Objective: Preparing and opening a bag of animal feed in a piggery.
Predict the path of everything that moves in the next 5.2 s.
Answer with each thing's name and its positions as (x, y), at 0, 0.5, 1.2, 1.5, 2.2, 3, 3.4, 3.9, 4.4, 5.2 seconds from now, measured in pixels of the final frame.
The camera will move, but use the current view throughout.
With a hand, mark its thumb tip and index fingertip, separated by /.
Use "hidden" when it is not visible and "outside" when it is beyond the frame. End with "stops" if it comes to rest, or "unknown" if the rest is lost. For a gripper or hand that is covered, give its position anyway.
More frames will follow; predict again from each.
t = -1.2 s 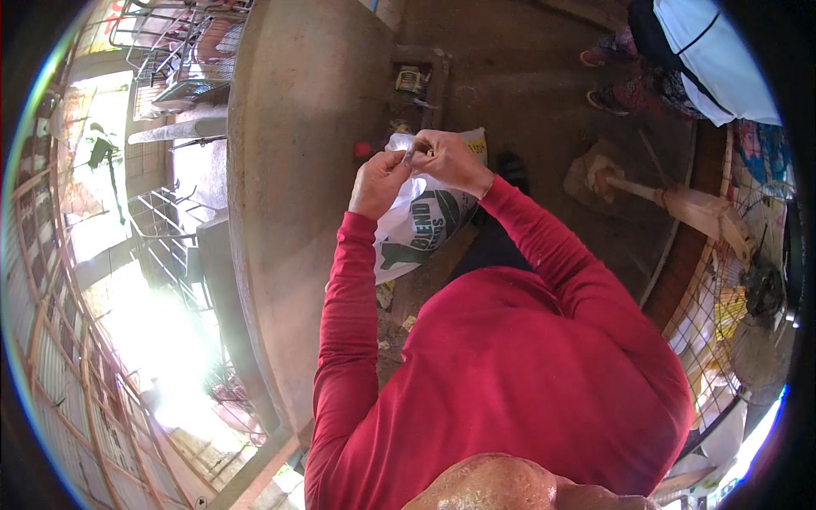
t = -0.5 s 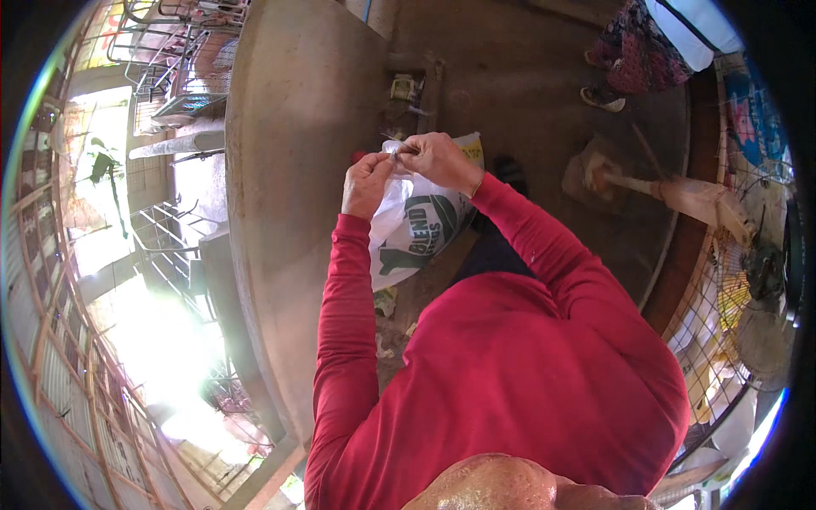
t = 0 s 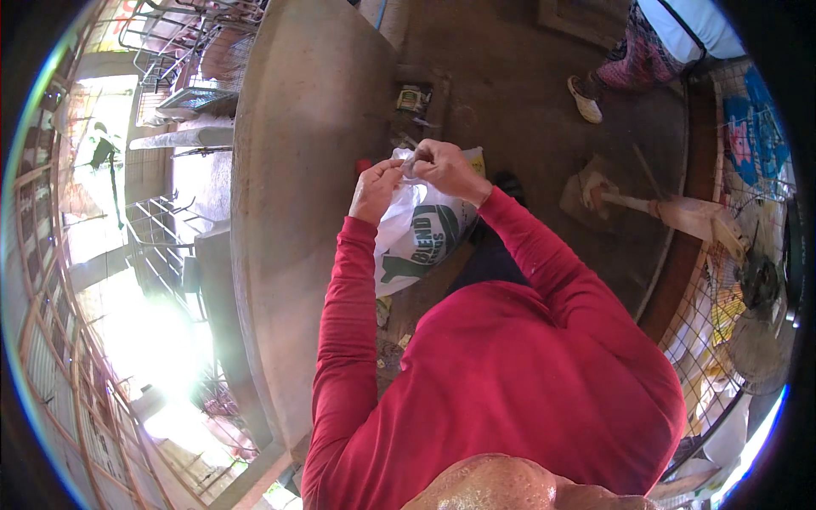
white feed sack with green print: (423, 229) (422, 231) (383, 245) (377, 261) (451, 276) stops
green string: hidden hidden (446, 256) (357, 375) (432, 408) (542, 414) (455, 495) (464, 467) (457, 434) hidden
small knife: (411, 163) (447, 130) (471, 183) (471, 268) (463, 383) hidden hidden (443, 449) (394, 412) (521, 278)
left hand: (397, 169)/(405, 165) (390, 175)/(385, 162) (417, 297)/(420, 297) (352, 436)/(368, 437) (393, 420)/(392, 413) (502, 417)/(500, 415) outside outside (449, 449)/(447, 442) (361, 413)/(359, 405)
right hand: (415, 167)/(419, 160) (440, 171)/(435, 175) (466, 224)/(467, 224) (391, 246)/(384, 243) (460, 394)/(478, 393) (708, 414)/(713, 410) (448, 386)/(441, 383) (456, 458)/(465, 448) (400, 424)/(410, 419) (519, 289)/(520, 288)

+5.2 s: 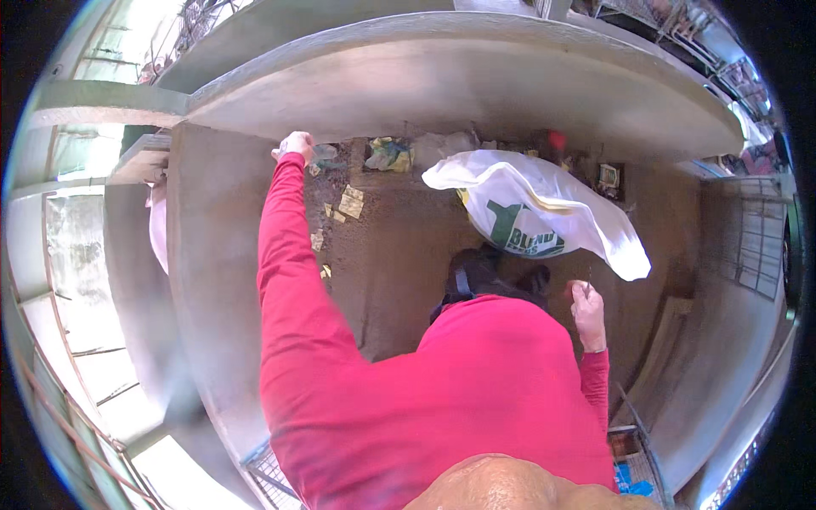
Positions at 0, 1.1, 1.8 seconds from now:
small knife: (585, 286) (557, 285) (458, 248)
left hand: (303, 149)/(311, 144) (438, 286)/(441, 280) (474, 270)/(481, 263)
right hand: (577, 287)/(570, 287) (561, 270)/(555, 272) (488, 265)/(479, 265)

